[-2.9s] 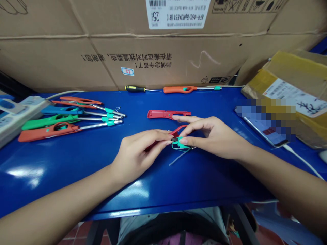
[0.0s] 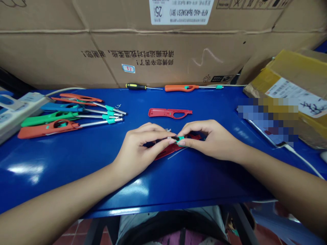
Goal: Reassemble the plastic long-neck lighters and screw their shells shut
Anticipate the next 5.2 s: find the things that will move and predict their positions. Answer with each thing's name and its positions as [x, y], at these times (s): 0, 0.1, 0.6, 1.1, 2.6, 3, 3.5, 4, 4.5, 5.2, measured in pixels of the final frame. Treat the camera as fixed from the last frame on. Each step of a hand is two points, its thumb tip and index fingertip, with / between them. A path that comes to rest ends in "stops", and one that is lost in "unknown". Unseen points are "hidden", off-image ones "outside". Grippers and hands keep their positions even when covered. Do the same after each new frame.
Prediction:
red lighter shell half: [168, 150] [168, 150] [168, 150] [168, 150] [174, 146] stops
left hand: [173, 141]/[178, 137] [173, 141]/[178, 137] [172, 143]/[178, 138] [171, 141]/[180, 132] [171, 152]/[172, 146] [172, 153]/[173, 143] [171, 151]/[178, 138] [172, 152]/[176, 141] stops
right hand: [178, 143]/[178, 144] [179, 143]/[178, 144] [178, 142]/[176, 143] [180, 135]/[177, 137] [179, 136]/[180, 138] [180, 136]/[182, 138] [192, 137]/[191, 139] [191, 136]/[190, 141] [190, 138]/[190, 142] [189, 142]/[193, 145]

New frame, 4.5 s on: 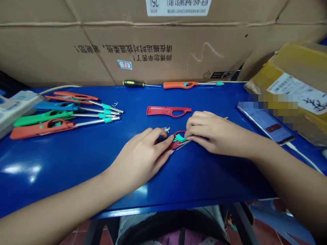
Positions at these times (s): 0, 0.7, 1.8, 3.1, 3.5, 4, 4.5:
red lighter shell half: [173, 144] [173, 145] [169, 144] [167, 142] stops
left hand: [171, 151]/[175, 140] [170, 150]/[175, 141] [166, 149]/[178, 138] [173, 145]/[176, 139] [170, 142]/[179, 135] [170, 147]/[175, 130] [169, 145]/[175, 132]
right hand: [189, 137]/[189, 141] [188, 140]/[193, 143] [185, 147]/[187, 142] [183, 144]/[186, 143] [180, 143]/[183, 138] [196, 140]/[196, 136] [196, 143]/[197, 134]

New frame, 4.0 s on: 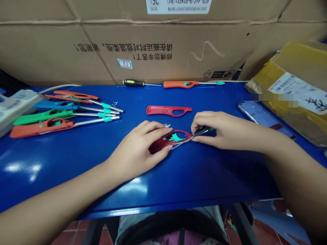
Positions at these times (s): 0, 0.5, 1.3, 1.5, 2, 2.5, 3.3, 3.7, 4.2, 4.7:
right hand: [196, 139]/[196, 136] [196, 142]/[197, 133] [196, 138]/[200, 138] [198, 138]/[202, 138] [197, 139]/[201, 139] [197, 133]/[200, 135] [195, 135]/[198, 136] [194, 135]/[199, 138] [194, 137]/[204, 137] [194, 136]/[204, 137]

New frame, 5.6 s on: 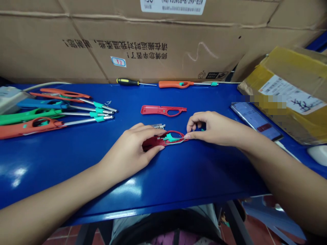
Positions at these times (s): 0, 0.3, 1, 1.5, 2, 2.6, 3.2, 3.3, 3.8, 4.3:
left hand: [163, 145]/[168, 134] [162, 146]/[167, 138] [163, 147]/[169, 143] [163, 147]/[168, 145] [163, 147]/[168, 143] [164, 149]/[170, 146] stops
right hand: [184, 137]/[189, 134] [183, 143]/[181, 137] [183, 142]/[184, 141] [184, 141]/[185, 141] [186, 144]/[186, 144] [180, 144]/[184, 141] [184, 142]/[183, 143] [185, 142]/[183, 142] [186, 141]/[181, 142] [188, 142]/[185, 146]

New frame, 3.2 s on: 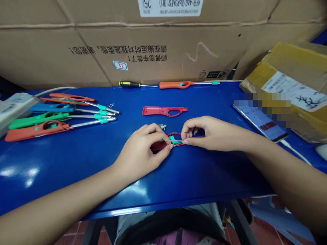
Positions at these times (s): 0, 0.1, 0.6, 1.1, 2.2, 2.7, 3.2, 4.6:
green trigger and metal neck assembly: [175, 141] [175, 141] [175, 141] [175, 141] [177, 143] [184, 142] [185, 139] [182, 138]
small clear gas tank: [161, 127] [161, 127] [161, 127] [161, 127] [161, 127] [154, 128] [155, 126] [165, 139]
left hand: [170, 146]/[171, 146] [169, 145]/[172, 146] [167, 146]/[171, 146] [168, 149]/[172, 147] [172, 149]/[174, 142] [155, 133]/[157, 123] [153, 128]/[158, 124] [160, 144]/[168, 138]
right hand: [185, 142]/[184, 143] [186, 141]/[184, 142] [187, 141]/[182, 142] [189, 141]/[186, 145] [181, 148]/[180, 146] [184, 146]/[183, 149] [180, 144]/[182, 146] [180, 142]/[184, 145]

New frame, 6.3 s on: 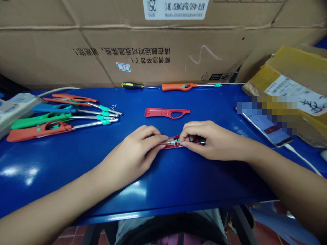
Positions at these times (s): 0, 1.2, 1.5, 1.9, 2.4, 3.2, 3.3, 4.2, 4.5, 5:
left hand: [163, 145]/[171, 140] [164, 147]/[173, 141] [164, 148]/[173, 142] [165, 148]/[174, 144] [166, 149]/[175, 145] [163, 145]/[171, 138] [163, 146]/[172, 138] [164, 152]/[167, 142] stops
right hand: [184, 143]/[182, 147] [182, 143]/[184, 147] [182, 143]/[183, 147] [181, 144]/[182, 148] [181, 144]/[183, 149] [176, 137]/[181, 146] [175, 140]/[178, 145] [176, 141]/[179, 147] [178, 142]/[180, 147] [178, 143]/[181, 144]

